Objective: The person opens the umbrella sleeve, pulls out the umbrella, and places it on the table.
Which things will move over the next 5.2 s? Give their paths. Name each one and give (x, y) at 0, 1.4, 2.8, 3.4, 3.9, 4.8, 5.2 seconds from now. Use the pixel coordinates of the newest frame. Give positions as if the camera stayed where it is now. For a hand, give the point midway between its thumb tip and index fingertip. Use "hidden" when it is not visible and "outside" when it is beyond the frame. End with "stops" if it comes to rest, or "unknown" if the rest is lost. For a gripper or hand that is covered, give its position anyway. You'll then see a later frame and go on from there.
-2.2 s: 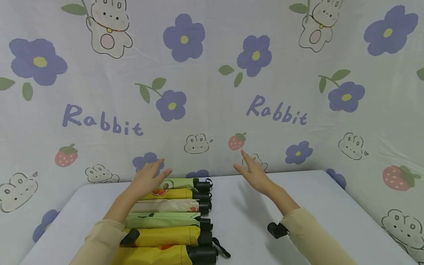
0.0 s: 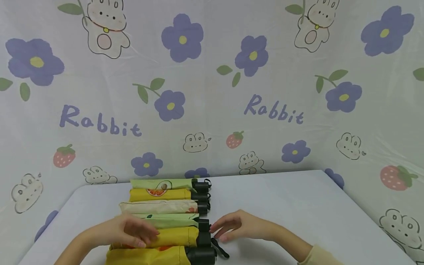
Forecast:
yellow orange-print umbrella sleeve: (148, 256) (158, 251) (160, 257) (162, 257) (165, 256) stops
black and yellow folded umbrella: (200, 255) (203, 249) (207, 254) (210, 252) (214, 249) (216, 247) (218, 246)
left hand: (160, 227) (163, 235) (163, 244) (166, 243) stops
right hand: (219, 222) (217, 235) (216, 239) (218, 233) (220, 230) (224, 228) (225, 227)

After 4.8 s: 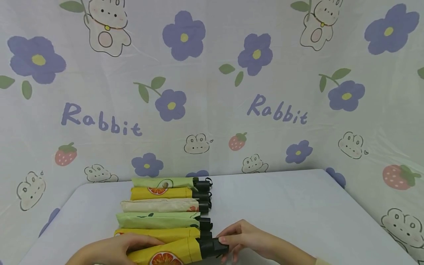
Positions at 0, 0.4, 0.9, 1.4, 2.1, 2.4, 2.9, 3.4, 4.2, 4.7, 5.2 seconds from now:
black and yellow folded umbrella: (211, 248) (213, 248) (216, 248) (219, 247) (222, 244) (225, 243) (227, 242) (232, 242) (235, 240) (237, 239) (241, 238)
right hand: (220, 229) (222, 228) (226, 229) (230, 228) (236, 224) (240, 223) (244, 222) (248, 222) (253, 219) (260, 218) (267, 216)

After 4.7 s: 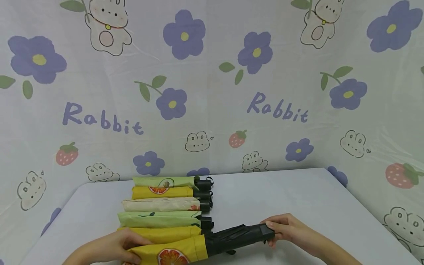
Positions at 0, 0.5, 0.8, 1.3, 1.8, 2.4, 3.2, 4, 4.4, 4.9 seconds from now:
black and yellow folded umbrella: (238, 238) (242, 237) (243, 237) (247, 236) (249, 235) (256, 235) (271, 230) (277, 238) stops
right hand: (261, 216) (268, 215) (270, 214) (274, 213) (278, 212) (293, 212) (305, 211) (310, 218) (311, 222) (311, 223)

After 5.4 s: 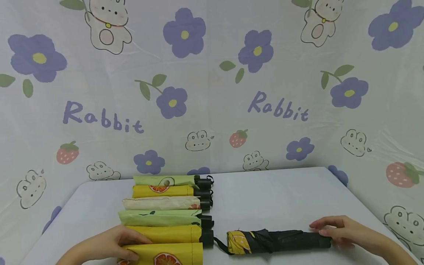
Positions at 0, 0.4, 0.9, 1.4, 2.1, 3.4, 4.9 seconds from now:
left hand: (155, 239) (153, 233) (156, 217) (163, 216) (165, 219) (164, 222) (165, 223)
right hand: (311, 219) (309, 203) (284, 192) (254, 194) (227, 203) (213, 221) (209, 231)

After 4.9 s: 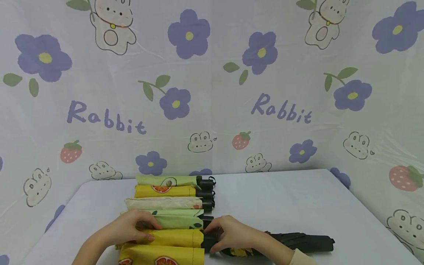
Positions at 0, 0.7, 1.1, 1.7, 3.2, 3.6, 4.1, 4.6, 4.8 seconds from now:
yellow orange-print umbrella sleeve: (163, 238) (164, 235) (164, 233) (165, 234) (169, 232) (170, 232) (172, 233) (174, 233) (176, 232)
black and yellow folded umbrella: (210, 241) (211, 233) (209, 230) (213, 227) (225, 220) (228, 221) (235, 220) (239, 219) (242, 219)
right hand: (211, 232) (209, 223) (207, 219) (211, 216) (231, 206) (238, 205) (248, 204) (252, 203) (253, 204)

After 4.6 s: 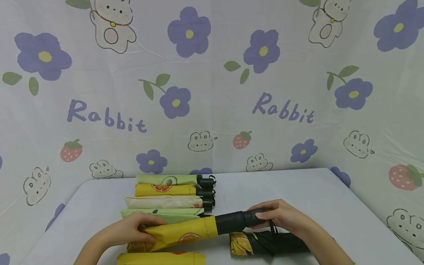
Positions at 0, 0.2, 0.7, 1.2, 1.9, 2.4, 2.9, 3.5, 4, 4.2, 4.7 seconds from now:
black and yellow folded umbrella: (239, 221) (242, 221) (244, 220) (248, 219) (252, 219) (255, 218) (262, 218) (267, 218) (272, 220) stops
left hand: (170, 223) (170, 222) (168, 220) (166, 219) (165, 218) stops
right hand: (252, 205) (254, 205) (260, 204) (269, 202) (277, 201) (284, 200) (291, 200) (299, 201) (303, 203) (303, 203) (301, 207)

